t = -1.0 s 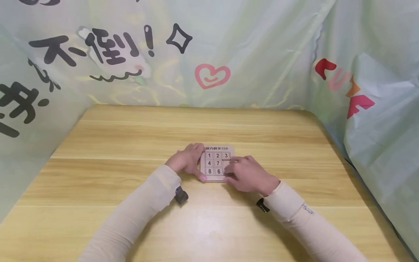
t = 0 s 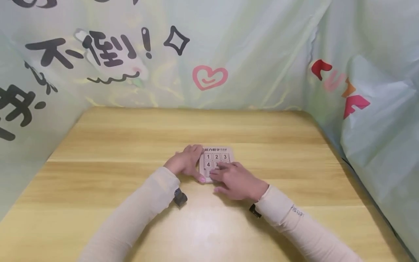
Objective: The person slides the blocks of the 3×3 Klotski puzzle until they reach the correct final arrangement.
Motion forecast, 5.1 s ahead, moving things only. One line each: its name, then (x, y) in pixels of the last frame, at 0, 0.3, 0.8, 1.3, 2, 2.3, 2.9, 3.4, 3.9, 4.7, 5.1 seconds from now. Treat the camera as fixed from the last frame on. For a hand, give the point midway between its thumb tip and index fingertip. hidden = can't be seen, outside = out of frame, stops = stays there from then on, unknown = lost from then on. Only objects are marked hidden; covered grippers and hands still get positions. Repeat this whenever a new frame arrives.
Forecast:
number 4 tile: (208, 164) (208, 164) (208, 164) (208, 164) (208, 164) (208, 164) (208, 164) (208, 164) (214, 166) (224, 170) hidden
number 5 tile: (225, 164) (225, 164) (225, 164) (225, 164) (225, 164) (225, 164) (225, 164) (225, 164) (218, 164) (217, 170) (217, 170)
number 7 tile: (217, 164) (217, 165) (217, 165) (208, 164) (209, 168) (209, 173) stops
number 8 tile: (213, 173) (217, 173) (217, 173) (217, 172) (214, 167) (211, 163) stops
right hand: (217, 184) (216, 177) (216, 176) (218, 178) (211, 179) (217, 183) (230, 185) (230, 184) (220, 179) (226, 179) (221, 183)

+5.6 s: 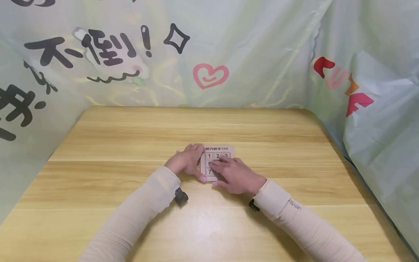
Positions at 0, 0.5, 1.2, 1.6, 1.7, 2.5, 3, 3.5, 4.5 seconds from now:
number 8 tile: (210, 164) (218, 163) (210, 164) (209, 164) (209, 164) (209, 164) (209, 164) (210, 164) (218, 168)
right hand: (216, 175) (214, 182) (214, 176) (224, 177) (227, 179) (224, 176) (210, 181) (211, 177) (217, 181)

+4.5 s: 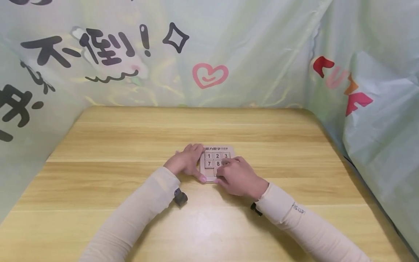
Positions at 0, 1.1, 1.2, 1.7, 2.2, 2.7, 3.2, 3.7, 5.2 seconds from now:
number 4 tile: hidden hidden hidden hidden hidden (229, 165) (214, 163) stops
number 5 tile: (222, 173) (222, 173) (222, 173) (222, 173) (222, 173) (222, 173) (229, 172) (228, 164) hidden
number 7 tile: (209, 164) (218, 164) (218, 164) (218, 164) (219, 172) (219, 172) (219, 172) (228, 172) hidden
number 8 tile: (218, 164) (218, 164) (218, 164) (217, 172) (210, 172) (210, 172) (210, 172) (210, 172) (220, 173)
right hand: (217, 181) (219, 177) (218, 180) (217, 180) (221, 181) (231, 177) (227, 177) (228, 180) (220, 180)

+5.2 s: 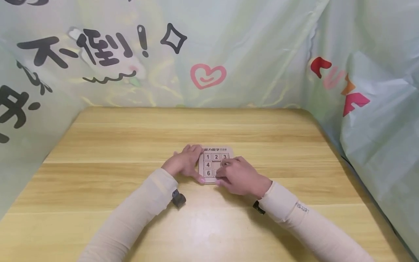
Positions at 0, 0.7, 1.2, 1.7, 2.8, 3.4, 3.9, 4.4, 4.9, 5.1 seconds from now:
right hand: (218, 181) (221, 174) (224, 176) (217, 182) (228, 180) (226, 176) (224, 184) (215, 185) (219, 186) (219, 183)

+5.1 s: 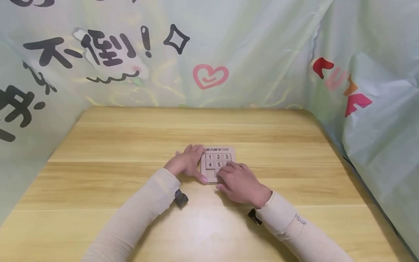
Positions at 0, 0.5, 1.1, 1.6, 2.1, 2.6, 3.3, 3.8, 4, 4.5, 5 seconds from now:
number 4 tile: (210, 164) (211, 172) stops
number 6 tile: (219, 173) (219, 173) (219, 173) (219, 173) (219, 173) (219, 173) (218, 165) (218, 165) (218, 165) (218, 165) hidden
number 7 tile: (227, 164) (227, 164) (227, 164) (227, 164) (227, 164) (227, 164) (227, 164) (227, 164) (227, 164) (227, 174) hidden
number 8 tile: hidden hidden hidden hidden hidden hidden hidden (225, 174) (224, 174) (216, 173) (216, 173)
right hand: (220, 183) (214, 183) (215, 181) (218, 180) (221, 183) (218, 180) (223, 178) (227, 181) stops

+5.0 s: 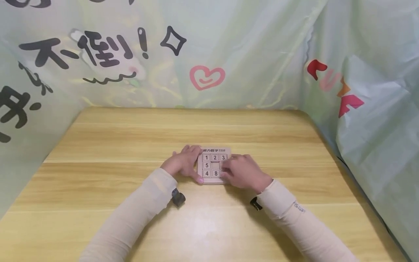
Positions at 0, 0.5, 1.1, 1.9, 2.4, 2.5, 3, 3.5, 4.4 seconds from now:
number 4 tile: (207, 173) (206, 173) (206, 165) stops
number 7 tile: hidden hidden hidden (224, 173) (215, 173) (215, 173) (215, 173) (215, 173) hidden

